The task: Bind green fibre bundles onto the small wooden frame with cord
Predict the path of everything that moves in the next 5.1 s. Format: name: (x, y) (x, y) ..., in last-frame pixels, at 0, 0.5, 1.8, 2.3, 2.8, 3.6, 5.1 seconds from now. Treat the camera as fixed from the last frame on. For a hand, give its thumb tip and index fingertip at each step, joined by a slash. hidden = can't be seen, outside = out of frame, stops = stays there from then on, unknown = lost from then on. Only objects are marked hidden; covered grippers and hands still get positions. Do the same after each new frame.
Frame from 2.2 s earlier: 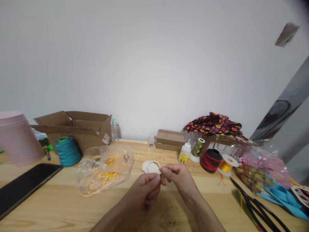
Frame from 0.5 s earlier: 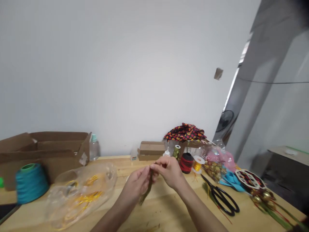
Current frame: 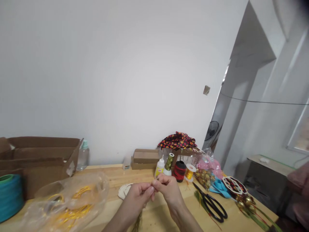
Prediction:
green fibre bundle: (139, 218) (138, 221) (144, 186) (143, 187) (144, 187) stops
left hand: (157, 185)/(152, 200) (155, 187)/(149, 203) (142, 189)/(144, 203) (140, 191)/(144, 197) (140, 191)/(145, 197) (142, 192)/(145, 201) (144, 192)/(143, 206)
right hand: (152, 180)/(157, 192) (153, 190)/(150, 195) (148, 184)/(147, 186) (147, 187)/(145, 185) (148, 185)/(147, 187) (151, 188)/(150, 186) (146, 190)/(143, 186)

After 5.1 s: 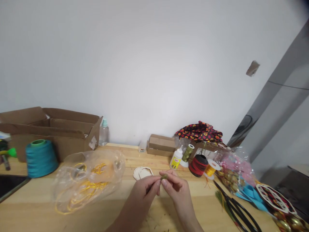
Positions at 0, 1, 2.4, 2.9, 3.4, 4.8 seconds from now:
green fibre bundle: (160, 179) (163, 179) (158, 198) (162, 181) (162, 180) (158, 184)
left hand: (160, 181)/(158, 195) (163, 180)/(158, 195) (166, 186)/(164, 203) (164, 182)/(163, 192) (163, 181)/(160, 196) (159, 183)/(154, 197)
right hand: (163, 180)/(159, 174) (172, 174)/(165, 167) (165, 181)/(162, 191) (172, 171)/(162, 174) (166, 179)/(160, 183) (203, 168)/(200, 170)

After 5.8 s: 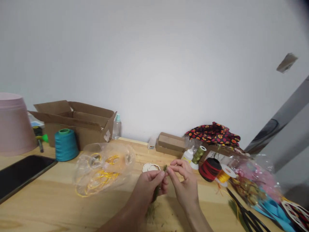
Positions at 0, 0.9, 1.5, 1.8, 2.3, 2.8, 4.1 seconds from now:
green fibre bundle: (157, 188) (162, 181) (151, 189) (152, 190) (153, 193) stops
left hand: (167, 171)/(167, 182) (167, 179)/(164, 193) (161, 170)/(158, 181) (161, 165)/(163, 173) (164, 169)/(168, 179) (165, 170)/(163, 182) (166, 172)/(162, 185)
right hand: (170, 169)/(167, 171) (171, 169)/(169, 174) (246, 204)/(246, 220) (168, 169)/(166, 175) (165, 169)/(163, 171) (168, 167)/(164, 169) (168, 170)/(164, 181)

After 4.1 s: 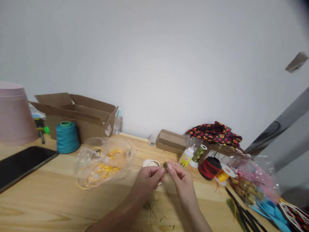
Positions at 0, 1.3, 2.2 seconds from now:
green fibre bundle: (154, 188) (155, 189) (183, 170)
left hand: (166, 168)/(162, 181) (166, 169)/(161, 183) (165, 177)/(168, 172)
right hand: (168, 166)/(164, 177) (167, 168)/(165, 177) (192, 152)/(191, 160)

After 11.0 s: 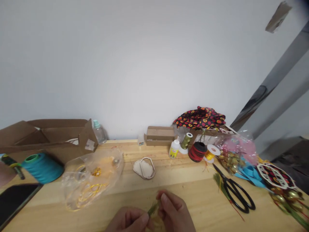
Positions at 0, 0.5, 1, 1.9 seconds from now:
green fibre bundle: (153, 208) hidden hidden (136, 183)
right hand: (162, 196)/(156, 196) (172, 181)/(170, 189) (197, 163)/(195, 166) (141, 202)/(139, 206)

